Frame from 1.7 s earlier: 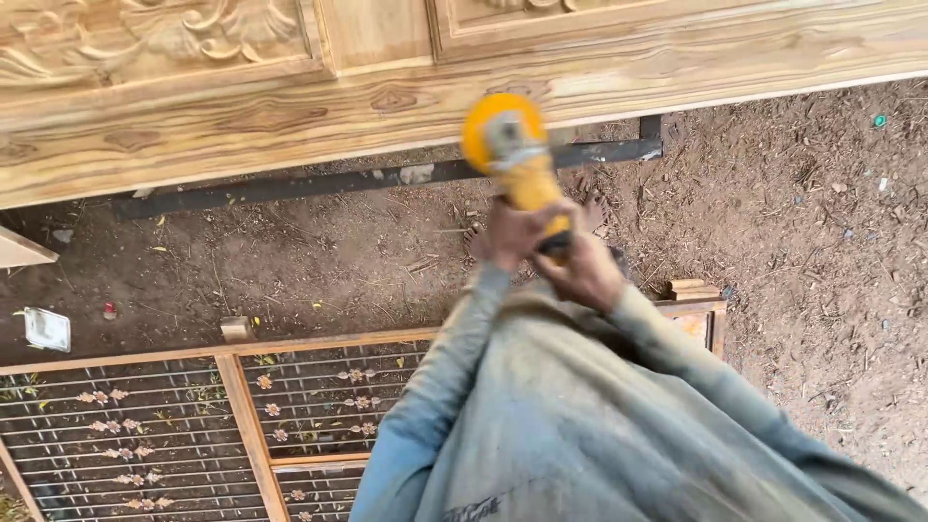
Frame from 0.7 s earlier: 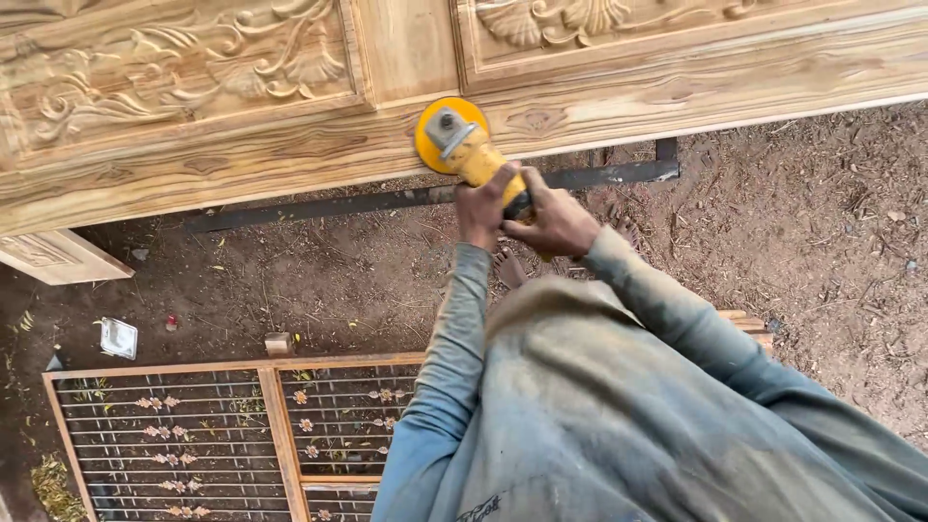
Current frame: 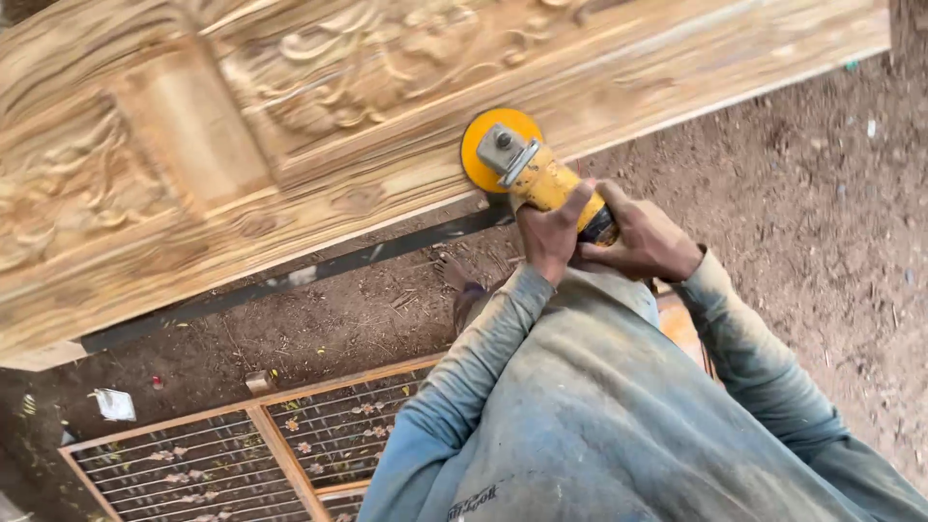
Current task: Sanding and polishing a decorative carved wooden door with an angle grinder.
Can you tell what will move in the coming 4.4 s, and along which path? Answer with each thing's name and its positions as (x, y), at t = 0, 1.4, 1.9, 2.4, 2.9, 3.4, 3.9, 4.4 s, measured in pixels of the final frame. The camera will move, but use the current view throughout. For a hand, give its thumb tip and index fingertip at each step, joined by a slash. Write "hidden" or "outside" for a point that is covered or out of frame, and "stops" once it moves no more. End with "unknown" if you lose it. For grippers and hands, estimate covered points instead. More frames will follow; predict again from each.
yellow angle grinder with sanding disc: (541, 180) (386, 255) (216, 310) (410, 263) (194, 319) (359, 295) (186, 310) (156, 339)
left hand: (588, 183)/(567, 176) (420, 269)/(422, 263) (243, 318)/(255, 310) (431, 291)/(435, 279) (228, 328)/(240, 320) (372, 325)/(382, 305) (211, 324)/(224, 310) (186, 347)/(198, 336)
right hand: (577, 253)/(590, 193) (398, 319)/(416, 265) (250, 365)/(253, 312) (398, 328)/(429, 293) (221, 378)/(227, 327) (338, 351)/(377, 324) (206, 373)/(221, 323) (184, 395)/(189, 346)

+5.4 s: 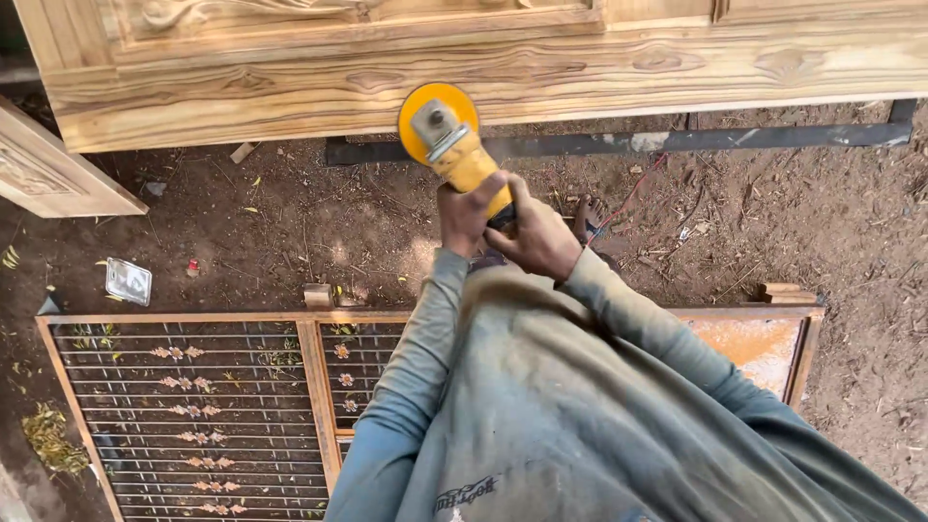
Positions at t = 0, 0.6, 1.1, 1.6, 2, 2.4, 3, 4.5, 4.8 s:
yellow angle grinder with sanding disc: (464, 161) (687, 155) (453, 131) (666, 143) (527, 127) (455, 122) (688, 126) outside outside
left hand: (502, 175)/(501, 174) (713, 189)/(692, 184) (490, 136)/(490, 132) (694, 177)/(680, 171) (569, 144)/(560, 142) (489, 126)/(486, 125) (724, 154)/(692, 159) outside outside
right hand: (489, 232)/(508, 174) (651, 223)/(694, 197) (481, 198)/(505, 154) (637, 218)/(684, 190) (539, 203)/(573, 156) (485, 189)/(508, 142) (665, 201)/(709, 164) (925, 256)/outside outside

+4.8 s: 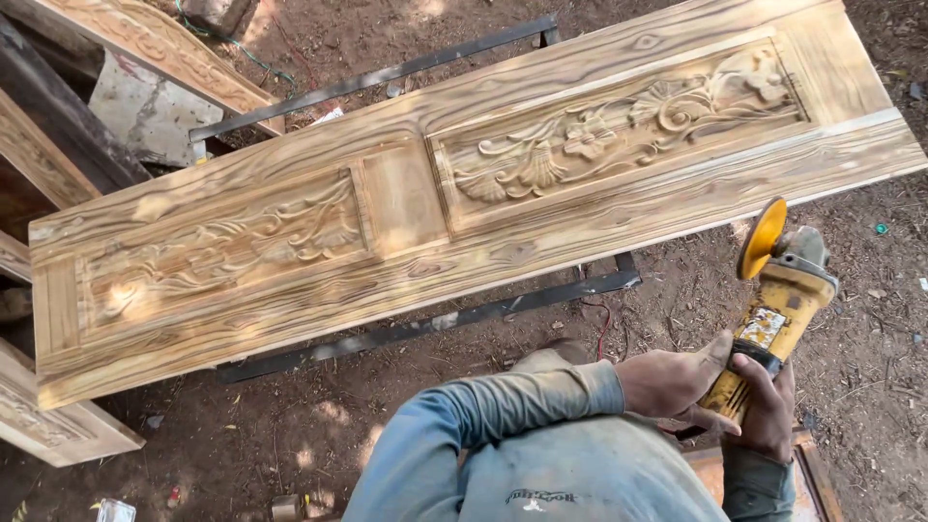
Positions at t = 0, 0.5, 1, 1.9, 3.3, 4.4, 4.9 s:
yellow angle grinder with sanding disc: (776, 307) outside outside outside outside outside outside
left hand: (722, 432)/(721, 332) (840, 268)/(871, 209) (870, 213)/(834, 218) outside outside outside outside
right hand: (744, 361)/(756, 334) outside outside outside outside outside outside

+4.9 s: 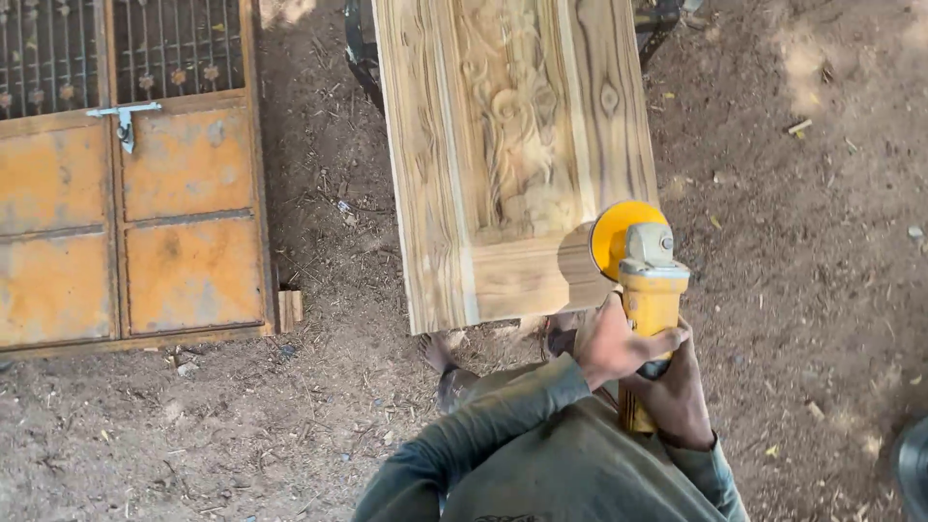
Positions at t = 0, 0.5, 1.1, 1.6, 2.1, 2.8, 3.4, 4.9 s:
yellow angle grinder with sanding disc: (650, 302) (766, 252) (886, 196) (781, 112) (681, 199) (636, 26) (656, 149) outside
left hand: (686, 334)/(652, 306) (813, 278)/(751, 259) outside outside/(834, 160) (703, 171)/(686, 178) outside/(657, 8) (677, 115)/(671, 128) outside
right hand: (615, 370)/(654, 308) (768, 324)/(760, 255) (913, 220)/(863, 213) (851, 153)/(785, 117) (759, 207)/(684, 178) (725, 20)/(650, 1) (734, 146)/(662, 119) outside

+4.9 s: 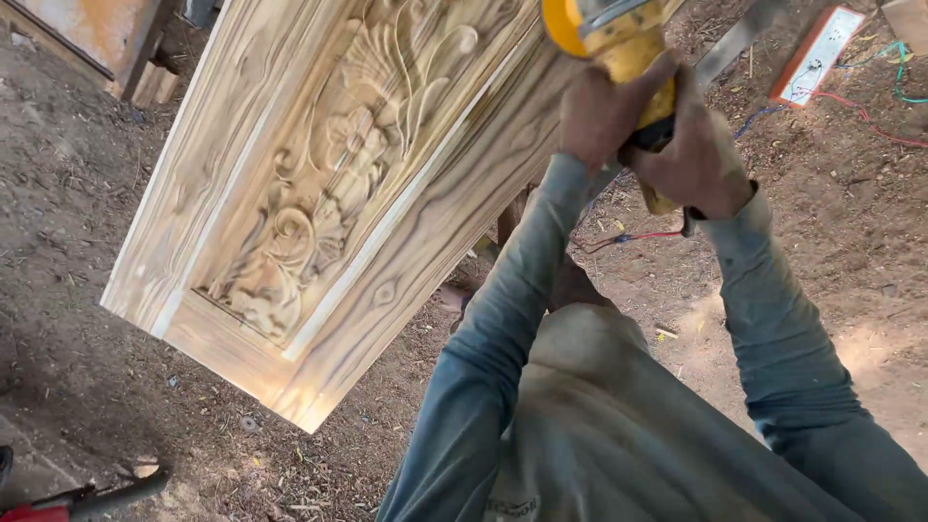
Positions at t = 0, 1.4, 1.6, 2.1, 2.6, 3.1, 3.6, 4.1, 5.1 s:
yellow angle grinder with sanding disc: (632, 51) outside outside (349, 71) (200, 335) (184, 354) (278, 399) (473, 491) (843, 285)
left hand: (672, 82)/(659, 68) outside outside (385, 77)/(386, 94) (214, 331)/(226, 326) (194, 352)/(209, 337) (292, 400)/(299, 389) outside/(472, 496) (803, 432)/(810, 369)
right hand: (620, 148)/(660, 73) (317, 63)/outside (363, 58)/outside (366, 156)/(368, 89) (249, 377)/(242, 317) (230, 408)/(206, 355) (324, 444)/(298, 391) (502, 520)/(496, 458) (823, 338)/(808, 307)

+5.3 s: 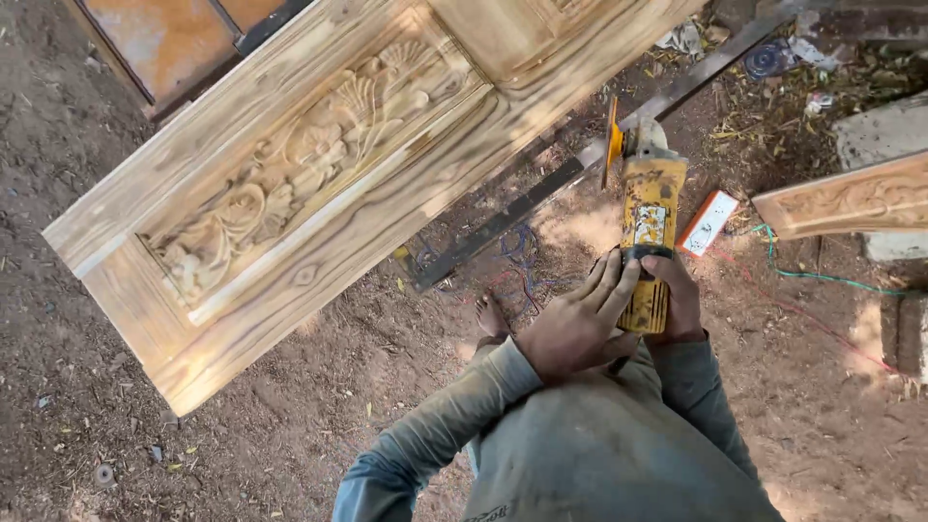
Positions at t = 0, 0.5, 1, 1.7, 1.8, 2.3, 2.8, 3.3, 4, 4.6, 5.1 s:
yellow angle grinder with sanding disc: (648, 207) (605, 79) (584, 84) (521, 5) outside outside (550, 42) (631, 80) outside outside outside
left hand: (634, 339)/(628, 259) (626, 116)/(625, 124) (624, 61)/(616, 90) outside/(559, 27) outside outside/(534, 10) (598, 40)/(592, 40) (673, 69)/(654, 91) outside outside outside
right hand: (655, 259)/(643, 237) (645, 111)/(627, 68) (629, 133)/(609, 93) (557, 55)/outside (540, 44)/outside (528, 41)/outside (585, 92)/(575, 42) (681, 102)/(653, 57) (812, 31)/outside outside outside

